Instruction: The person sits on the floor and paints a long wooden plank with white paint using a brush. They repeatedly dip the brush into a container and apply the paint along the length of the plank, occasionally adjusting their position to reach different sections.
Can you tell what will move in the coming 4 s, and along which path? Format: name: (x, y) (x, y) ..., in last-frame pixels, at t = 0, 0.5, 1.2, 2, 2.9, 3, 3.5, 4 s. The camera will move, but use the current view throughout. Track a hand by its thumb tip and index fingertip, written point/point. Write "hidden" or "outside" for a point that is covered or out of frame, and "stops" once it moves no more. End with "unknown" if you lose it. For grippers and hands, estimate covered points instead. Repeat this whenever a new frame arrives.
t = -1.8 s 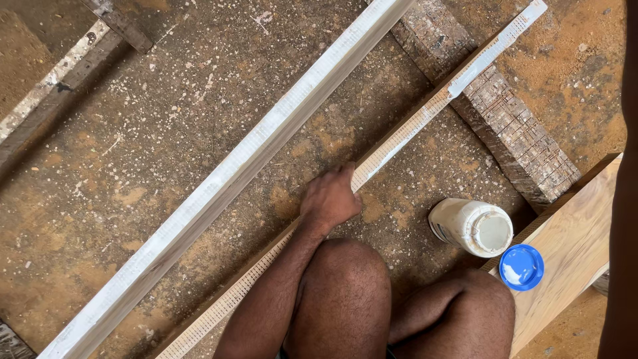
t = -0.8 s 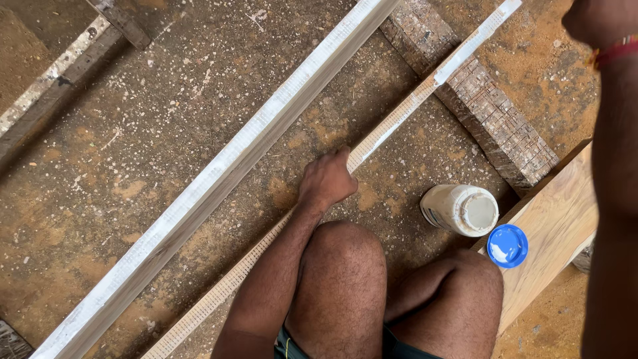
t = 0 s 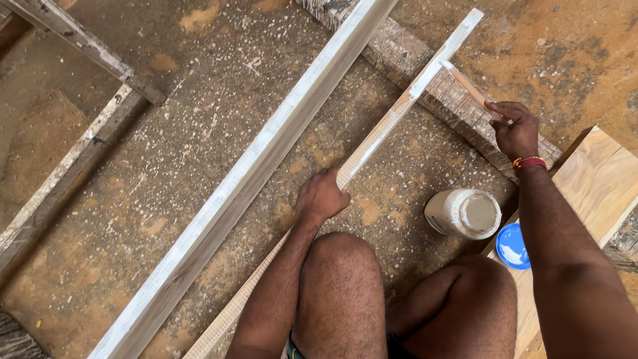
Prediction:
thin wooden applicator stick: (490, 108) (490, 110) (499, 90) (516, 76) (531, 63) (521, 69) (549, 65) (537, 55)
right hand: (491, 121)/(487, 103) (490, 113)/(485, 106) (497, 100)/(495, 86) (513, 82)/(509, 67) (523, 64)/(519, 48) (519, 72)/(517, 60) (549, 76)/(544, 58) (534, 60)/(526, 39)

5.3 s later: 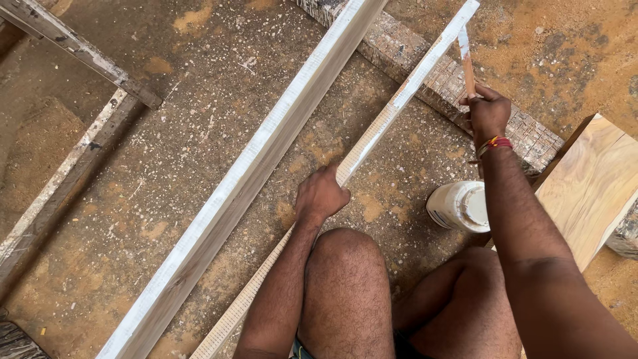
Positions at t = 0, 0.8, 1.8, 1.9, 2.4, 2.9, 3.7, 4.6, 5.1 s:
thin wooden applicator stick: (471, 95) (482, 94) (473, 110) (457, 131) (489, 71) (494, 54) (486, 63) (453, 89) (444, 108)
left hand: (340, 193)/(335, 165) (347, 193)/(338, 161) (348, 189)/(343, 151) (348, 187)/(340, 153) (345, 186)/(339, 152) (348, 184)/(340, 152) stops
right hand: (472, 98)/(473, 85) (482, 101)/(482, 90) (475, 114)/(469, 111) (457, 135)/(450, 128) (479, 61)/(466, 63) (485, 53)/(478, 44) (486, 61)/(484, 51) (454, 80)/(454, 71) (443, 102)/(446, 90)

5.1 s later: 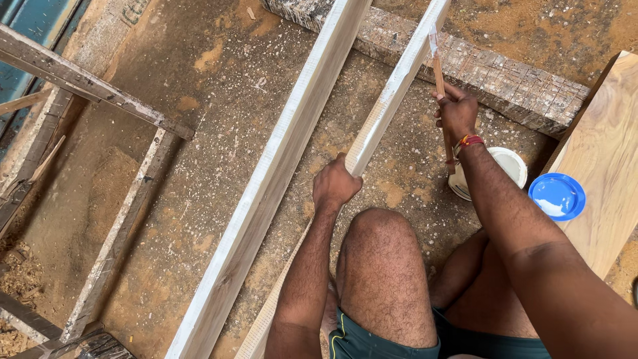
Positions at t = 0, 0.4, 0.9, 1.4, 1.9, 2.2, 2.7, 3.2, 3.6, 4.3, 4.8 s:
thin wooden applicator stick: (442, 100) (426, 116) (434, 117) (420, 133) (423, 143) (416, 169) (537, 175) (550, 177) (529, 184) (591, 223) (572, 235)
left hand: (354, 181)/(341, 157) (355, 179)/(340, 154) (355, 177)/(342, 156) (357, 177)/(345, 154) (359, 182)/(345, 153) (361, 183)/(348, 157) (351, 192)/(340, 176) (266, 344)/(248, 305) (163, 337)/(142, 307) (308, 280)/(284, 255) (298, 307)/(273, 294)
right hand: (439, 94)/(440, 82) (426, 117)/(424, 105) (431, 119)/(433, 108) (419, 137)/(422, 123) (417, 149)/(415, 131) (418, 184)/(409, 164) (552, 191)/(547, 183) (527, 180)/(530, 187) (509, 185)/(512, 187) (617, 233)/(600, 227) (591, 243)/(576, 236)

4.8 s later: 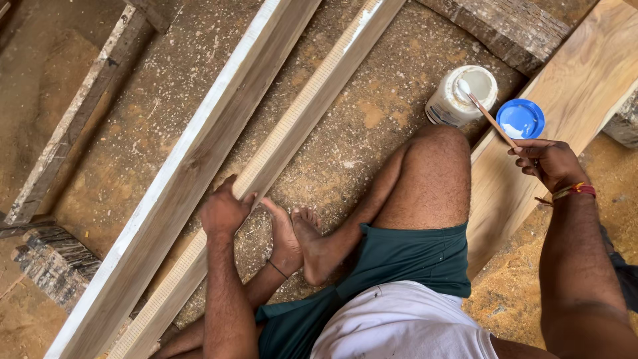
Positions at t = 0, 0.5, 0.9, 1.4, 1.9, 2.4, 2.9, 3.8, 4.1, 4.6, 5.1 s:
thin wooden applicator stick: (512, 145) (481, 106) (424, 68) (439, 41) (411, 76) (408, 45) (398, 78) (384, 70) (344, 145) (368, 73) (329, 161)
left hand: (257, 198)/(233, 186) (263, 196)/(239, 180) (268, 180)/(249, 165) (272, 180)/(248, 163) (269, 177)/(247, 162) (271, 176)/(250, 161) (270, 176)/(249, 161) (268, 173)/(248, 154) (269, 175)/(249, 156) (266, 171)/(252, 158) (266, 170)/(243, 154)
right hand: (526, 150)/(516, 146) (496, 112)/(487, 109) (434, 69)/(425, 65) (449, 49)/(442, 28) (418, 86)/(407, 74) (422, 46)/(400, 47) (408, 88)/(398, 75) (395, 82)/(385, 69) (357, 151)/(342, 142) (377, 72)/(362, 71) (340, 165)/(324, 157)

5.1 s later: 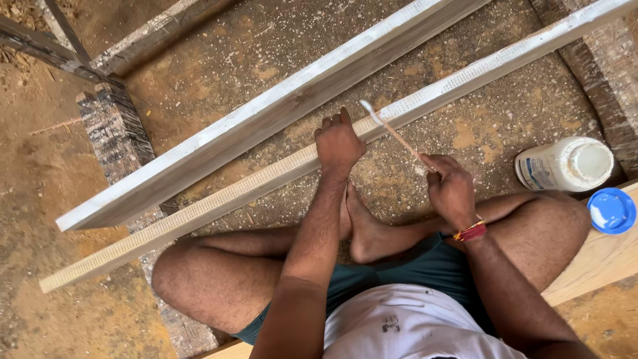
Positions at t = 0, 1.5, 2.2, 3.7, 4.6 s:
thin wooden applicator stick: (424, 162) (528, 127) (560, 114) (575, 104) (542, 116)
left hand: (353, 138)/(342, 113) (359, 141)/(344, 130) stops
right hand: (431, 171)/(422, 156) (536, 139)/(519, 120) (566, 122)/(549, 104) (577, 109)/(574, 100) (548, 120)/(540, 107)

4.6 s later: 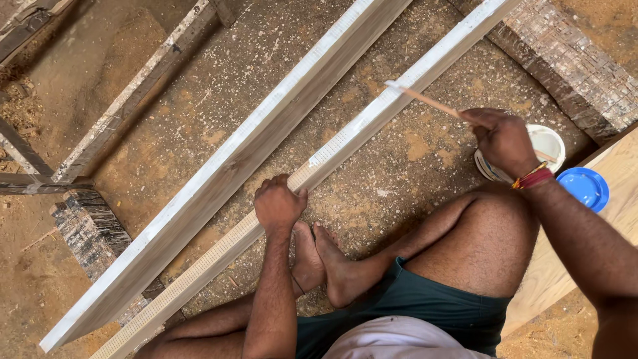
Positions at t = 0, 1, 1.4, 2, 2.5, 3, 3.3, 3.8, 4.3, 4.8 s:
thin wooden applicator stick: (471, 120) (468, 108) (510, 76) (570, 84) (561, 55) (554, 38) (565, 41) (580, 45) (593, 48) (595, 47)
right hand: (478, 122)/(466, 112) (472, 119)/(464, 105) (502, 89)/(497, 67) (573, 98)/(564, 82) (555, 63)/(542, 51) (565, 43)/(546, 31) (576, 43)/(560, 39) (582, 37)/(570, 37) (599, 42)/(591, 44) (598, 43)/(594, 39)

